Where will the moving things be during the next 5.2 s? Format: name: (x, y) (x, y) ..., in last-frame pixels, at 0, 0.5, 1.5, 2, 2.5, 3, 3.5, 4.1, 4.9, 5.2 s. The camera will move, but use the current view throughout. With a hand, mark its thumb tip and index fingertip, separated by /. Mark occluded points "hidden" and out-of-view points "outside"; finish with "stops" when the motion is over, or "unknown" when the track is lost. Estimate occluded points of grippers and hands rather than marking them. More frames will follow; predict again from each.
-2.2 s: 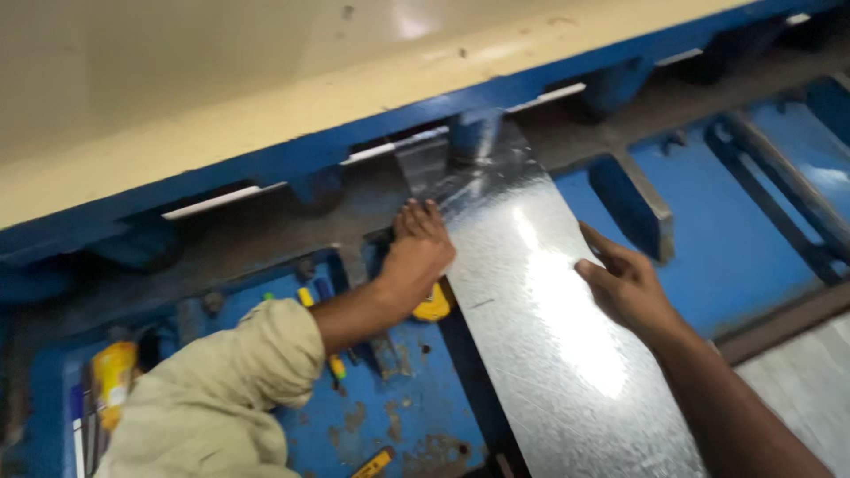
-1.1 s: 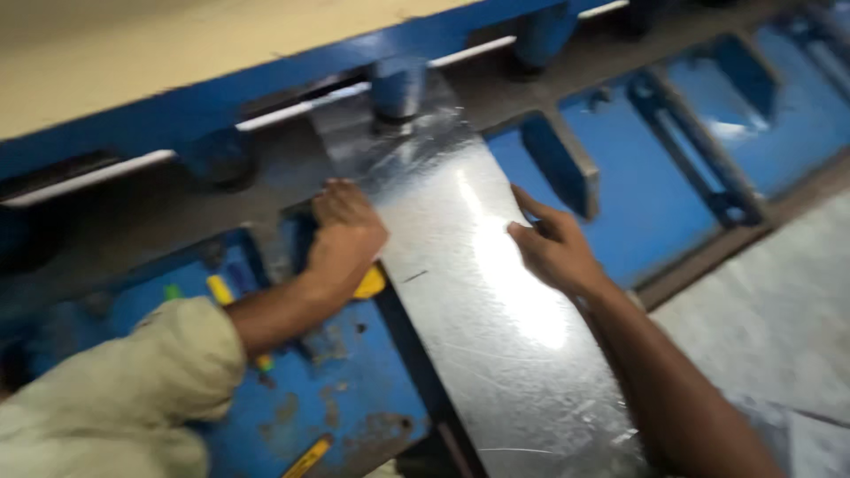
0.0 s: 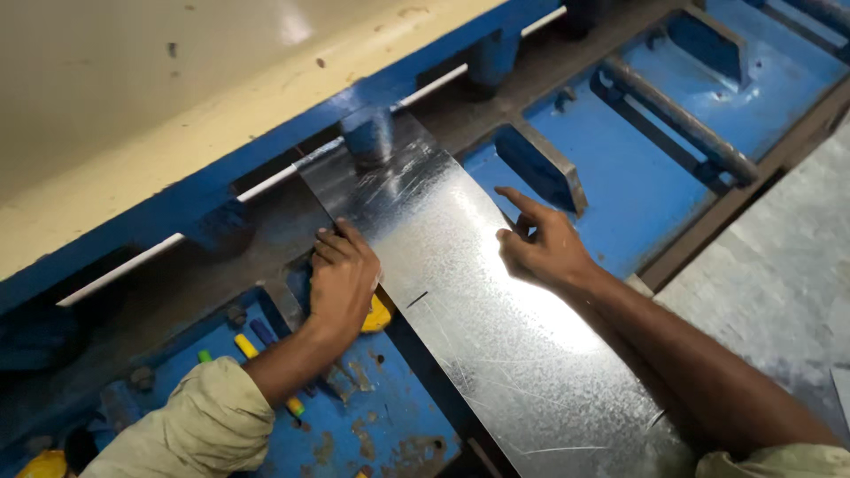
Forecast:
galvanized metal sheet: (485, 305) (466, 297) (480, 303) (480, 295) (481, 298) (481, 297) (486, 300) (481, 294) stops
right hand: (504, 237)/(500, 191) (453, 142)/(475, 112) (484, 221)/(495, 200) (502, 253)/(503, 212) stops

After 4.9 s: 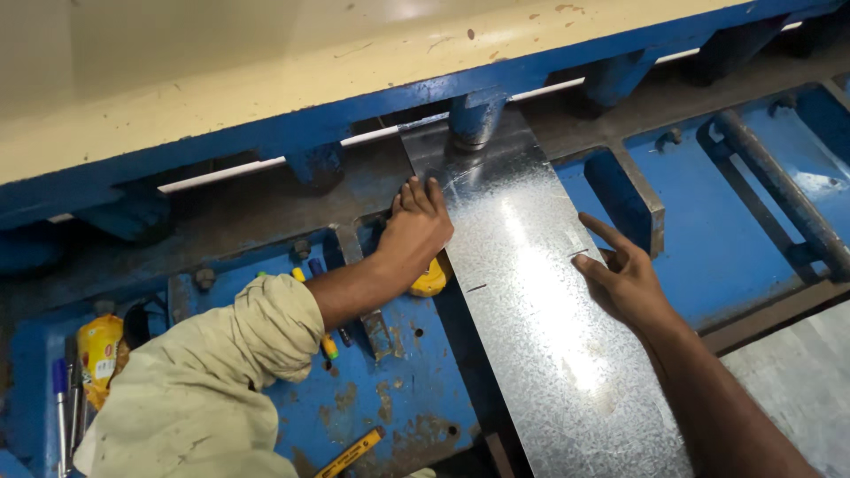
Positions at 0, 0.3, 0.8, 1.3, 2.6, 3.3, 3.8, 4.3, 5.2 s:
left hand: (421, 216)/(428, 178) (418, 222)/(429, 178) (417, 217)/(428, 178) (423, 214)/(427, 181) (422, 218)/(424, 192) (422, 219)/(426, 194) (420, 212)/(461, 174) (425, 215)/(446, 182) (423, 216)/(422, 186)
right hand: (574, 260)/(583, 220) (576, 258)/(581, 219) (575, 259)/(582, 220) (576, 260)/(582, 223) (587, 246)/(589, 221) (598, 320)/(597, 306) (559, 207)/(564, 208) (598, 282)/(617, 253) (594, 293)/(602, 238)

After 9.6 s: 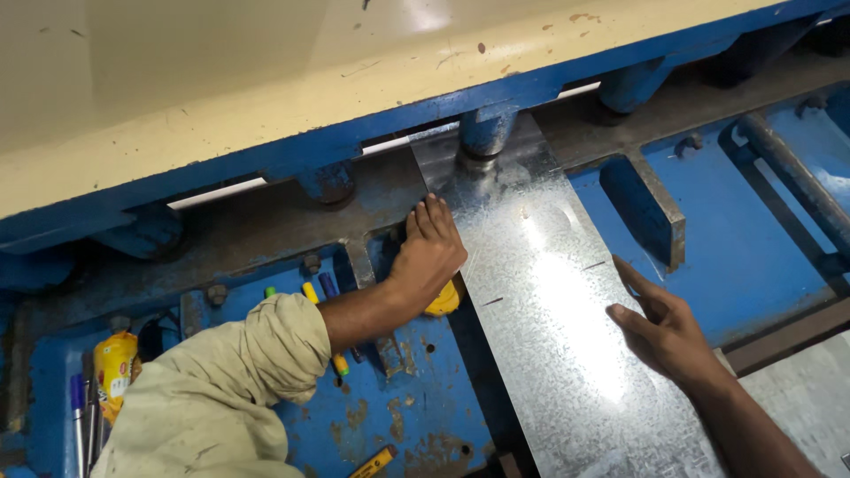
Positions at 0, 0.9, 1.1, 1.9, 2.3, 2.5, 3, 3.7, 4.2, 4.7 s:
galvanized metal sheet: (555, 300) (561, 311) (562, 311) (563, 311) (560, 315) (546, 281) (556, 300) (532, 268) (527, 243) (512, 214)
yellow tape measure: (442, 299) (442, 299) (442, 299) (452, 358) (460, 369) (459, 386) (276, 358) (326, 365) stops
left hand: (433, 230)/(439, 200) (432, 232)/(438, 204) (434, 232)/(439, 202) (445, 339)/(426, 309) (431, 401)/(463, 333) (434, 421)/(470, 353) (241, 397)/(303, 342) (440, 279)/(476, 258) (469, 259)/(487, 243) (447, 230)/(455, 190)
right hand: (616, 308)/(621, 264) (614, 309)/(619, 260) (616, 309)/(622, 262) (616, 302)/(619, 258) (615, 303)/(621, 260) (598, 296)/(605, 257) (602, 289)/(600, 244) (578, 213)/(617, 170) (616, 353)/(598, 264) (578, 288)/(596, 219)

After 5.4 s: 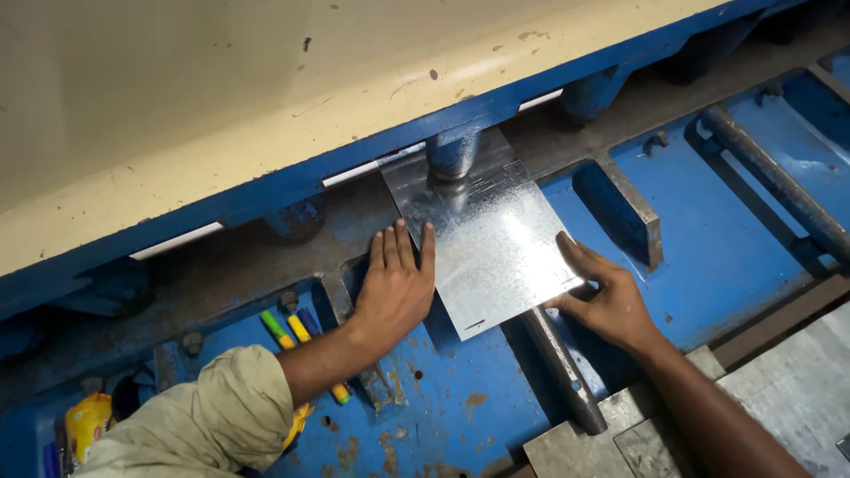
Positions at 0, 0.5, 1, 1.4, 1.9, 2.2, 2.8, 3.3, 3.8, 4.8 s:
right hand: (547, 303)/(562, 234) (545, 304)/(559, 234) (547, 305)/(561, 235) (544, 306)/(565, 232) (544, 305)/(565, 233) (543, 305)/(564, 233) (543, 305)/(563, 232) (540, 302)/(560, 230) (540, 303)/(559, 230) (555, 216)/(552, 213)

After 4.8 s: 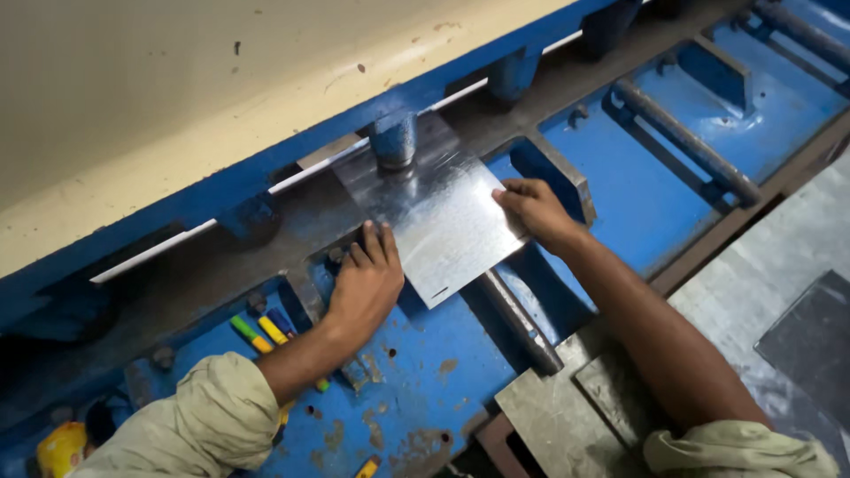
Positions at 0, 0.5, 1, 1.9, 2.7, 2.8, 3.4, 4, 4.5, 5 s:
galvanized metal sheet: (430, 210) (444, 235) (432, 228) (423, 209) (427, 211) (427, 211) stops
left hand: (378, 263)/(382, 225) (403, 285)/(423, 247) (352, 318)/(385, 258) (392, 283)/(403, 250) (394, 261)/(385, 242) (390, 260)/(384, 242) (391, 261)/(383, 242) (385, 261)/(381, 243) (394, 260)/(385, 240) (397, 259)/(385, 241)
right hand: (500, 196)/(498, 195) (562, 246)/(557, 239) (528, 268)/(531, 220) (525, 264)/(515, 194) (522, 250)/(512, 215) (521, 252)/(512, 216) stops

